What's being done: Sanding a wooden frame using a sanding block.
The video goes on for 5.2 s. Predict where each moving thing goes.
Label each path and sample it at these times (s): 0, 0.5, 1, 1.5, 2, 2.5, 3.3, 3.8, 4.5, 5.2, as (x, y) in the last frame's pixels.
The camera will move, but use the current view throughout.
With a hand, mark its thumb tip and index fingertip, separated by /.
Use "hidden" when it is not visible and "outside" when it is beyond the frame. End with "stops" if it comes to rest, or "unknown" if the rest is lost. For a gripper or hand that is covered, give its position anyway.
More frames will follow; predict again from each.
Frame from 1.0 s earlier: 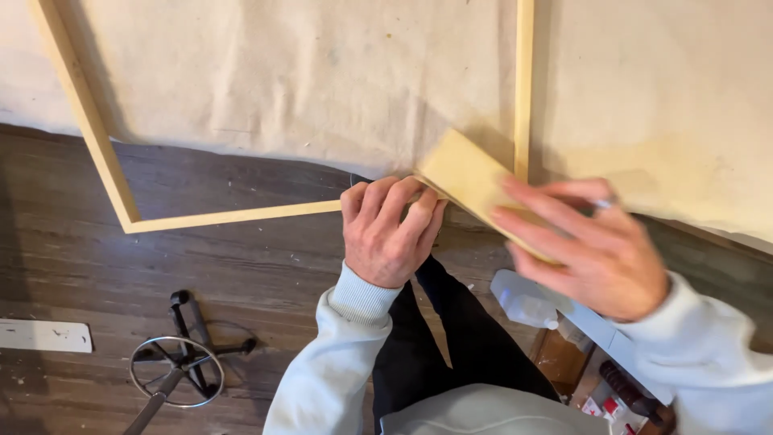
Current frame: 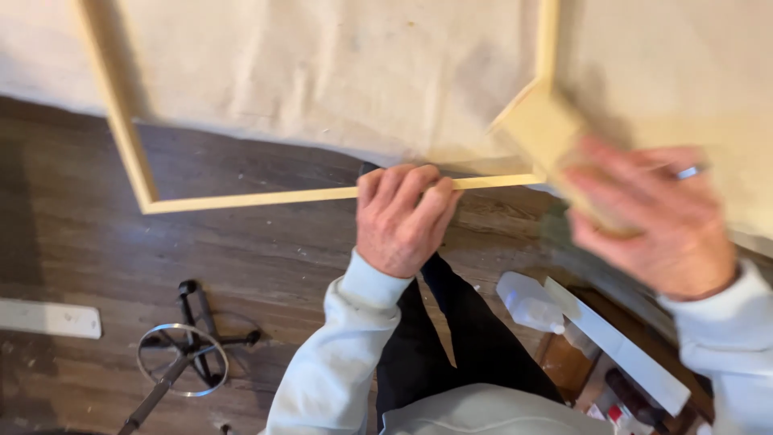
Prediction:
yellow sanding block: (565, 157) (522, 178) (542, 147) (572, 164) (526, 187) (518, 132) (572, 140) (568, 230) (602, 318) (596, 305)
light wooden frame: (342, 193) (347, 189) (351, 191) (352, 189) (349, 184) (350, 187) (351, 184) (351, 184) (382, 184) (383, 179)
left hand: (458, 181)/(449, 182) (460, 181)/(454, 177) (460, 181)/(454, 179) (457, 180)/(453, 177) (460, 179)/(454, 175) (459, 177)/(455, 175) (457, 175)/(452, 178) (457, 180)/(455, 172) (501, 199)/(524, 181) (517, 194)/(547, 164)
right hand: (564, 205)/(557, 173) (552, 209)/(530, 193) (558, 200)/(550, 172) (588, 206)/(582, 179) (558, 207)/(530, 202) (531, 190)/(525, 148) (564, 203)/(564, 166) (583, 276)/(582, 252) (596, 356)/(613, 331) (588, 350)/(604, 319)

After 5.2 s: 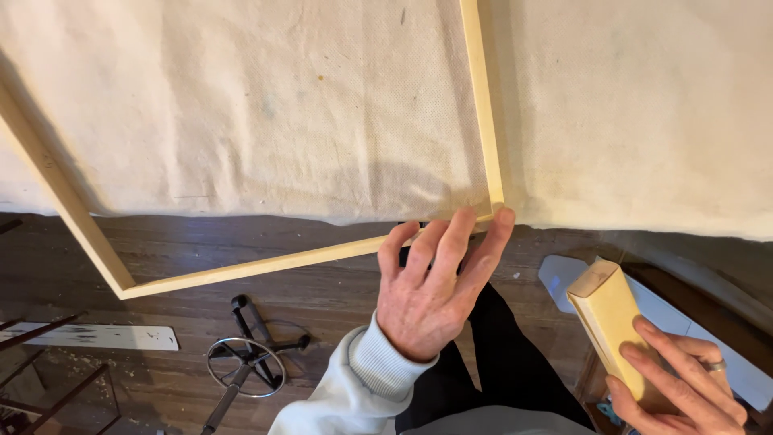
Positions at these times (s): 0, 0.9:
yellow sanding block: (618, 332) outside
light wooden frame: (320, 255) (290, 283)
left hand: (482, 241)/(503, 212) (519, 109)/(443, 18)
right hand: (614, 386)/(629, 352) outside

